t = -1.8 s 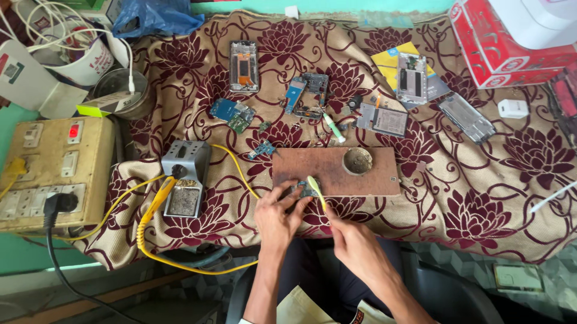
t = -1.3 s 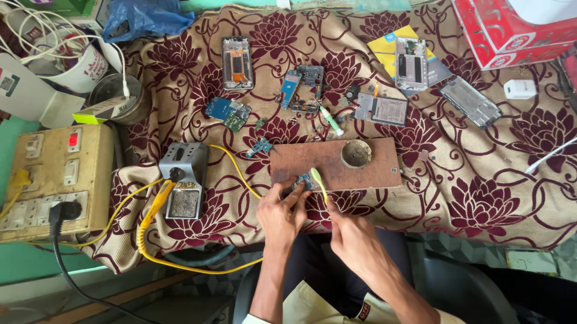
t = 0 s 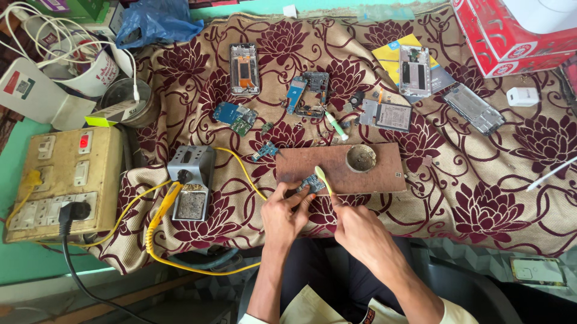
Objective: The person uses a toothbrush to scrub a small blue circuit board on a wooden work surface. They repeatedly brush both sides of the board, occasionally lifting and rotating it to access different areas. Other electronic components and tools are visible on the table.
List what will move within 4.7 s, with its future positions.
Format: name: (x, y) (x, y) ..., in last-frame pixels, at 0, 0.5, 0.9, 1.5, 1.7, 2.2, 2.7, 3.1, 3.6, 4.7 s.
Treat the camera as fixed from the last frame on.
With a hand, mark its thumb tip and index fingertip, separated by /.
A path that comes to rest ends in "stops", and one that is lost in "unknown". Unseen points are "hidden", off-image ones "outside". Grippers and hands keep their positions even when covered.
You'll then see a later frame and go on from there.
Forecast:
yellow-green toothbrush: (331, 193) (334, 213) (321, 187) (325, 206) (319, 190) (349, 199) (352, 197) (343, 215) (336, 206) (373, 254)
left hand: (312, 197)/(308, 187) (314, 196)/(308, 186) (314, 197)/(308, 187) (315, 197)/(309, 187) (313, 197)/(308, 187) (302, 199)/(311, 189) (301, 196)/(313, 191) (317, 193)/(314, 186) (325, 197)/(321, 186) (309, 198)/(307, 190)
right hand: (341, 221)/(336, 202) (345, 247)/(336, 210) (336, 215)/(329, 189) (334, 233)/(333, 208) (328, 218)/(325, 196) (377, 220)/(348, 195) (380, 218)/(358, 197) (353, 237)/(348, 231) (349, 239)/(343, 209) (375, 260)/(377, 253)

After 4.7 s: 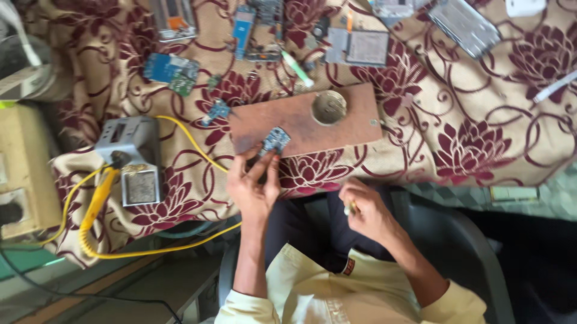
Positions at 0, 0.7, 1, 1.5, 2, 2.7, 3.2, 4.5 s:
yellow-green toothbrush: (351, 207) (334, 211) (341, 223) (344, 223) (342, 198) (316, 152) (324, 150) (307, 145)
small blue circuit board: (274, 142) (275, 144) (276, 143) (277, 145) (277, 144) (282, 142) (283, 154) (274, 142)
left hand: (274, 157)/(270, 148) (276, 159)/(272, 152) (276, 160)/(273, 151) (276, 161)/(273, 152) (276, 160)/(272, 151) (285, 159)/(242, 136) (277, 161)/(269, 145) (276, 158)/(230, 138)
right hand: (353, 212)/(355, 206) (333, 207)/(346, 212) (341, 220)/(355, 223) (343, 215)/(357, 220) (334, 205)/(335, 208) (321, 174)/(309, 163) (329, 168)/(319, 155) (316, 165)/(311, 157)

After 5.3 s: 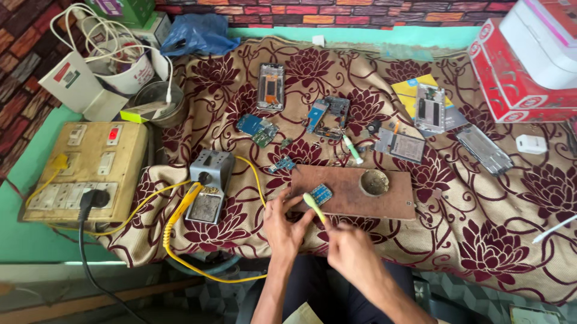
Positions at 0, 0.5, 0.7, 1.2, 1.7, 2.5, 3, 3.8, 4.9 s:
yellow-green toothbrush: (323, 218) (327, 219) (344, 204) (346, 213) (326, 219) (328, 216) (333, 219) (328, 213) (351, 232)
left hand: (315, 209)/(291, 186) (317, 210)/(293, 189) (317, 211)/(293, 191) (319, 212)/(296, 192) (317, 211)/(297, 191) (317, 212)/(296, 194) (316, 212)/(299, 198) (318, 213)/(302, 198) (313, 205)/(320, 189)
right hand: (340, 230)/(334, 217) (346, 238)/(338, 217) (349, 234)/(342, 220) (353, 241)/(347, 224) (342, 239)/(337, 216) (343, 233)/(335, 212) (345, 238)/(338, 224) (342, 234)/(334, 215) (356, 251)/(352, 226)

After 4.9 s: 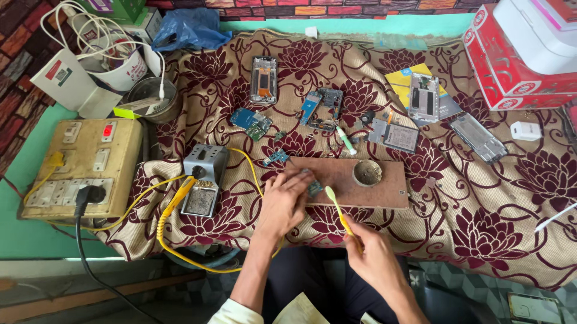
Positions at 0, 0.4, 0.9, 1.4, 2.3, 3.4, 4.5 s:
yellow-green toothbrush: (343, 221) (337, 200) (332, 193) (331, 192) (327, 199) (326, 195) (333, 209)
left hand: (304, 194)/(311, 179) (314, 196)/(313, 188) (319, 197)/(315, 187) (320, 198)/(314, 186) (318, 198)/(315, 186) (317, 199)/(316, 189) (318, 199)/(318, 190)
right hand: (349, 239)/(345, 214) (341, 213)/(338, 199) (336, 213)/(333, 200) (334, 217)/(337, 206) (335, 223)/(334, 203) (329, 223)/(329, 211) (336, 239)/(337, 214)

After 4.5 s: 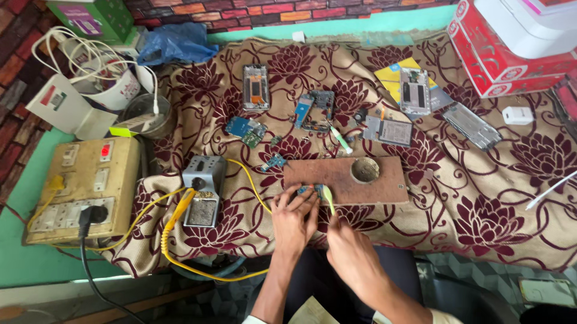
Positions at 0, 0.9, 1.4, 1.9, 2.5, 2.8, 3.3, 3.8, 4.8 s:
yellow-green toothbrush: (334, 212) (346, 209) (336, 204) (330, 190) (324, 194) (330, 217) (328, 215) (322, 208) (319, 203)
small blue circuit board: (311, 191) (322, 195) (321, 200) (317, 194) (310, 194) stops
left hand: (316, 203)/(316, 194) (315, 206)/(315, 190) (320, 206)/(314, 183) (314, 197)/(311, 183) (318, 206)/(303, 179) stops
right hand: (339, 242)/(338, 217) (354, 225)/(350, 206) (344, 231)/(338, 203) (337, 216)/(331, 193) (334, 217)/(327, 196) (341, 246)/(332, 217) (339, 249)/(331, 212) (335, 235)/(326, 207) (329, 228)/(325, 202)

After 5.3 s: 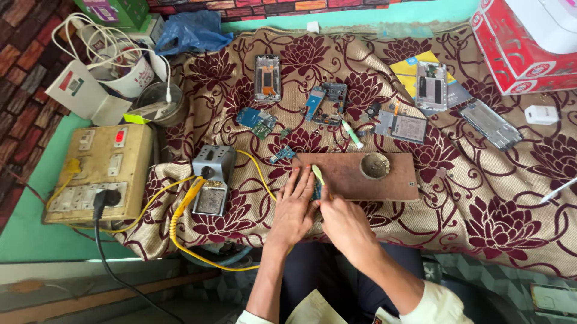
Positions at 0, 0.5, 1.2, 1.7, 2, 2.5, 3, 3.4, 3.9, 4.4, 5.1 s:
yellow-green toothbrush: (325, 186) (325, 191) (336, 178) (354, 209) (348, 209) (352, 208) (354, 210) (345, 191) (346, 189) (346, 198) (346, 195)
small blue circuit board: (317, 188) (318, 190) (319, 190) (320, 193) (312, 189) (318, 184) (325, 184) (322, 182) (324, 183) (323, 184) (329, 187)
left hand: (318, 203)/(312, 172) (319, 204)/(312, 172) (330, 203)/(307, 174) (339, 193)/(296, 187) (330, 194)/(302, 197) (318, 198)/(305, 182) (327, 196)/(318, 179) (324, 195)/(314, 179) (322, 195)/(313, 178) (323, 196)/(313, 181) (321, 194)/(313, 174)
right hand: (329, 209)/(327, 187) (334, 215)/(331, 188) (340, 194)/(335, 180) (360, 222)/(357, 205) (354, 223)/(351, 208) (360, 226)/(355, 204) (363, 223)/(359, 209) (357, 214)/(349, 194) (354, 211)/(347, 190) (357, 222)/(349, 202) (358, 220)/(351, 194)

